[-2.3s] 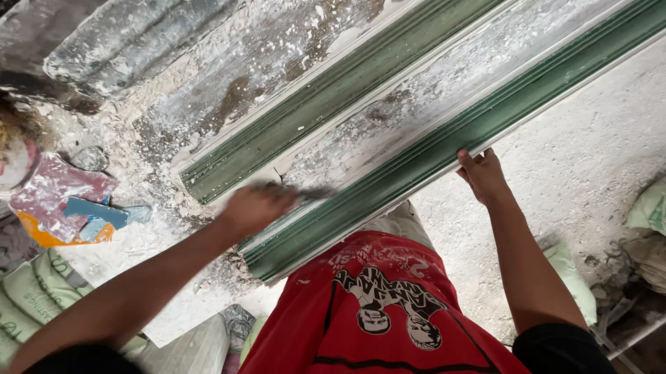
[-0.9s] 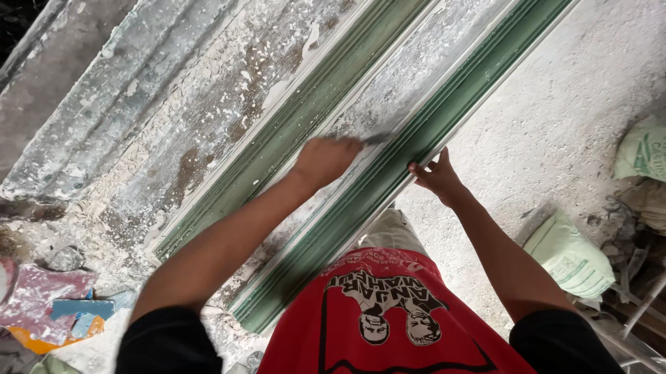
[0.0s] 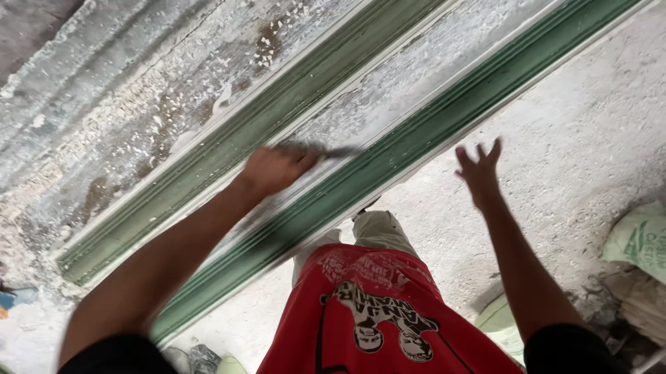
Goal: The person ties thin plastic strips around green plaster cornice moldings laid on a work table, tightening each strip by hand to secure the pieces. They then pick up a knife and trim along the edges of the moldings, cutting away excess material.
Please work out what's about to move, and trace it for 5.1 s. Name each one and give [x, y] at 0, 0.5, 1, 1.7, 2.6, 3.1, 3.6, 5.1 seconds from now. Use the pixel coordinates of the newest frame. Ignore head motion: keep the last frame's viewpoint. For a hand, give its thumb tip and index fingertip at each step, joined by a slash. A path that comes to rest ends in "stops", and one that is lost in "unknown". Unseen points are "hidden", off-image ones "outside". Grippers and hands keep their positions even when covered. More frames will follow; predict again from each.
small knife: [333, 153] [339, 133] [336, 145] [428, 85] [496, 48] [519, 12] [496, 27] outside
dark green cornice molding: [458, 106] [477, 88] [474, 88] [477, 94] [523, 71] [498, 77] [528, 48] [552, 32]
left hand: [303, 164]/[319, 149] [318, 143]/[323, 131] [316, 155]/[323, 138] [398, 96]/[402, 86] [465, 58]/[469, 49] [487, 24]/[496, 12] [465, 35]/[476, 22] outside
right hand: [456, 144]/[503, 133] [448, 117]/[508, 101] [438, 127]/[495, 114] [423, 143]/[478, 132] [565, 53]/[613, 24] [550, 81]/[566, 53] outside outside/[659, 6]

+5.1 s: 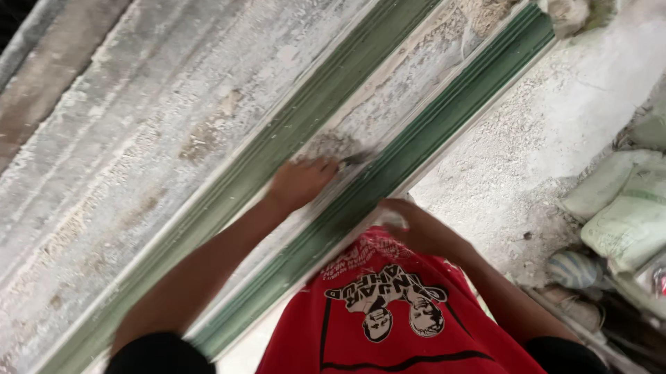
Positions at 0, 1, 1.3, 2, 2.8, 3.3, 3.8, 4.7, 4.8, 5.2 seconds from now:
small knife: [352, 160] [433, 83] [465, 44] [415, 74] [335, 202] [362, 208] [393, 167] [408, 161] [432, 133] [448, 100]
dark green cornice molding: [255, 291] [305, 253] [330, 228] [265, 280] [240, 316] [235, 328] [235, 328] [268, 281] [272, 270] [262, 274]
left hand: [323, 177]/[333, 162] [404, 102]/[408, 87] [439, 58]/[441, 46] [416, 92]/[405, 76] [349, 222]/[332, 215] [368, 238]/[363, 222] [394, 193]/[394, 179] [414, 175]/[412, 158] [438, 145]/[435, 134] [456, 122]/[452, 109]
right hand: [386, 231]/[385, 205] [511, 74]/[492, 79] [506, 79]/[489, 82] [510, 72]/[491, 79] outside [476, 34]/outside [463, 38]/[448, 20] [479, 43]/[430, 41] [475, 43]/[428, 46] [435, 53]/[413, 43]

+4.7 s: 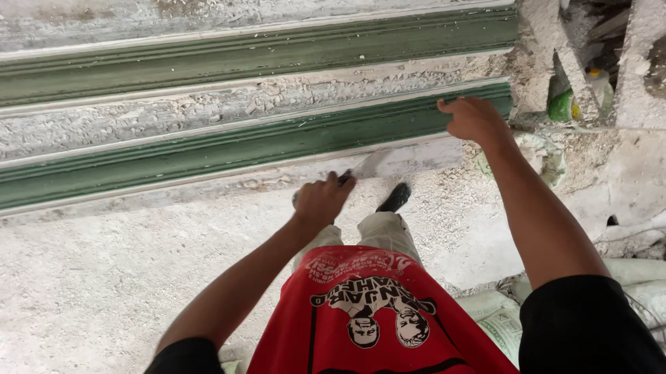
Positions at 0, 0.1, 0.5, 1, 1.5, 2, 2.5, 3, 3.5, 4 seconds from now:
small knife: [351, 173] [383, 165] [411, 150] [332, 204] [354, 171] [366, 167] [407, 138] [401, 149] [377, 150] [426, 147]
dark green cornice molding: [146, 164] [159, 160] [148, 162] [163, 153] [136, 159] [144, 157] [153, 155] [161, 154] [186, 169] [221, 152]
left hand: [347, 188]/[355, 174] [381, 177]/[384, 168] [405, 170]/[409, 159] [345, 228]/[335, 215] [357, 189]/[349, 184] [369, 184]/[362, 180] [407, 158]/[398, 152] [401, 165]/[394, 158] [375, 169]/[385, 156] [429, 164]/[430, 156]
right hand: [458, 122]/[428, 95] [455, 120]/[424, 99] [425, 108]/[415, 90] [421, 92]/[414, 72] [413, 84]/[405, 60] unknown

